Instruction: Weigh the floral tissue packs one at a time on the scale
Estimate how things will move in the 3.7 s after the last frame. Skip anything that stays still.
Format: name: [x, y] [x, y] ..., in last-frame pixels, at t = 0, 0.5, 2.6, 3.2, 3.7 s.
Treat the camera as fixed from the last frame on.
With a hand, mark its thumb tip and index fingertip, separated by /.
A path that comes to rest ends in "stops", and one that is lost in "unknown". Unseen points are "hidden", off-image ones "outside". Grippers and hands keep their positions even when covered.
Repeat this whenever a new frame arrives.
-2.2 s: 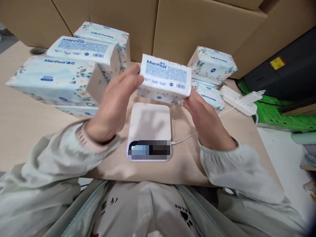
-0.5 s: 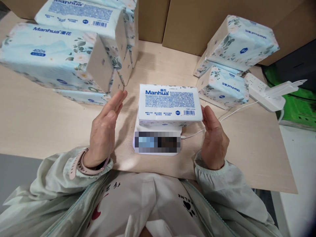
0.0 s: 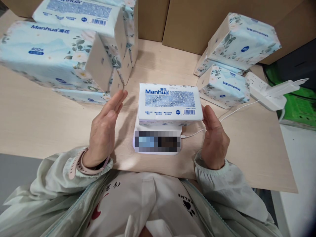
floral tissue pack: [55, 57] [55, 57] [66, 62] [164, 95] [164, 95]
left hand: [111, 112]/[122, 92] [111, 112]/[123, 94] outside/[33, 41] [113, 101]/[125, 85] [100, 106]/[123, 82]

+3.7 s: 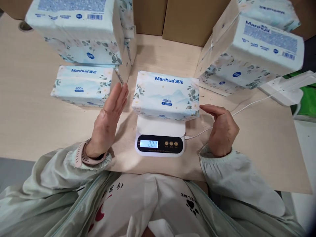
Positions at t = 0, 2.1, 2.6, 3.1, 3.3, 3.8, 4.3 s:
floral tissue pack: [166, 95] [165, 56] stops
floral tissue pack: [86, 85] [86, 85] [86, 85] [150, 94] [165, 100] stops
right hand: [219, 115]/[203, 109] [174, 64]/[180, 55] unknown

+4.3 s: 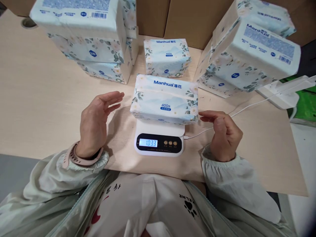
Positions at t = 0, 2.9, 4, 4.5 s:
floral tissue pack, barcode side up: [81, 28] [153, 57] [168, 102] [168, 102]
right hand: [216, 117]/[201, 115] [176, 110]/[171, 41] [212, 114]/[206, 116] [210, 114]/[207, 112]

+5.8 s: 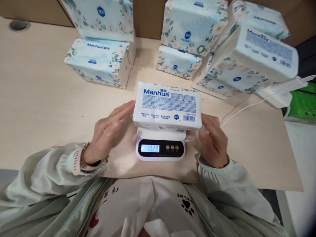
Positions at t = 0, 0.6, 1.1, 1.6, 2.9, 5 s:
floral tissue pack, barcode side up: [168, 107] [171, 69] [170, 72] stops
floral tissue pack: [99, 62] [99, 62] [99, 62] [105, 53] [183, 36] [183, 36]
floral tissue pack: [101, 16] [101, 16] [101, 16] [101, 16] [101, 16] [93, 0]
left hand: [118, 121]/[132, 105] [153, 69]/[161, 71] [45, 58]/[46, 53] [3, 55]/[70, 61] [101, 108]/[117, 116] unknown
right hand: [198, 131]/[192, 115] [183, 80]/[183, 87] [168, 68]/[156, 76] unknown

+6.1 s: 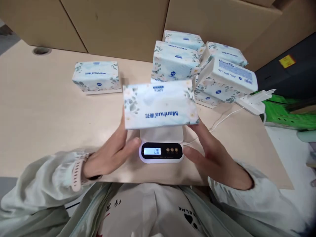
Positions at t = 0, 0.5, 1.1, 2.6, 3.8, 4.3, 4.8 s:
floral tissue pack: [160, 104] [166, 113] [166, 113] [166, 113] [93, 108] [99, 104] [99, 104]
floral tissue pack: [98, 77] [98, 77] [98, 77] [98, 77] [98, 77] [94, 71] [154, 108]
left hand: [147, 153]/[147, 107] [123, 124]/[121, 99] [118, 118]/[117, 96] [124, 115]/[128, 112] [69, 113]/[83, 113] [59, 50]/[80, 73] [134, 135]/[142, 109]
right hand: [177, 146]/[177, 111] [218, 126]/[209, 114] [210, 123]/[206, 120] [215, 118]/[197, 120] [103, 109]/[127, 114] [106, 47]/[116, 72] unknown

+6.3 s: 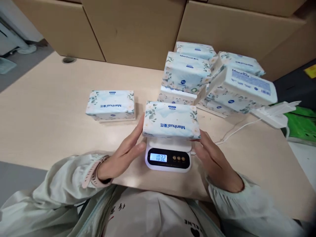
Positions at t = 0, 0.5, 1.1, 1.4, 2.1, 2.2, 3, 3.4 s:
floral tissue pack: [187, 72] [187, 72] [187, 72] [187, 72] [187, 70] [185, 72] [174, 116] [174, 116]
floral tissue pack: [112, 105] [112, 105] [115, 94] [133, 69] [136, 66] stops
floral tissue pack: [171, 120] [96, 90] [103, 66] [119, 44] [127, 45] stops
right hand: [196, 137]/[186, 122] [111, 100]/[119, 89] [111, 65]/[126, 76] [128, 55]/[137, 61] [199, 88]/[204, 72] [199, 90]/[202, 71] [219, 135]/[210, 128] [217, 135]/[207, 131]

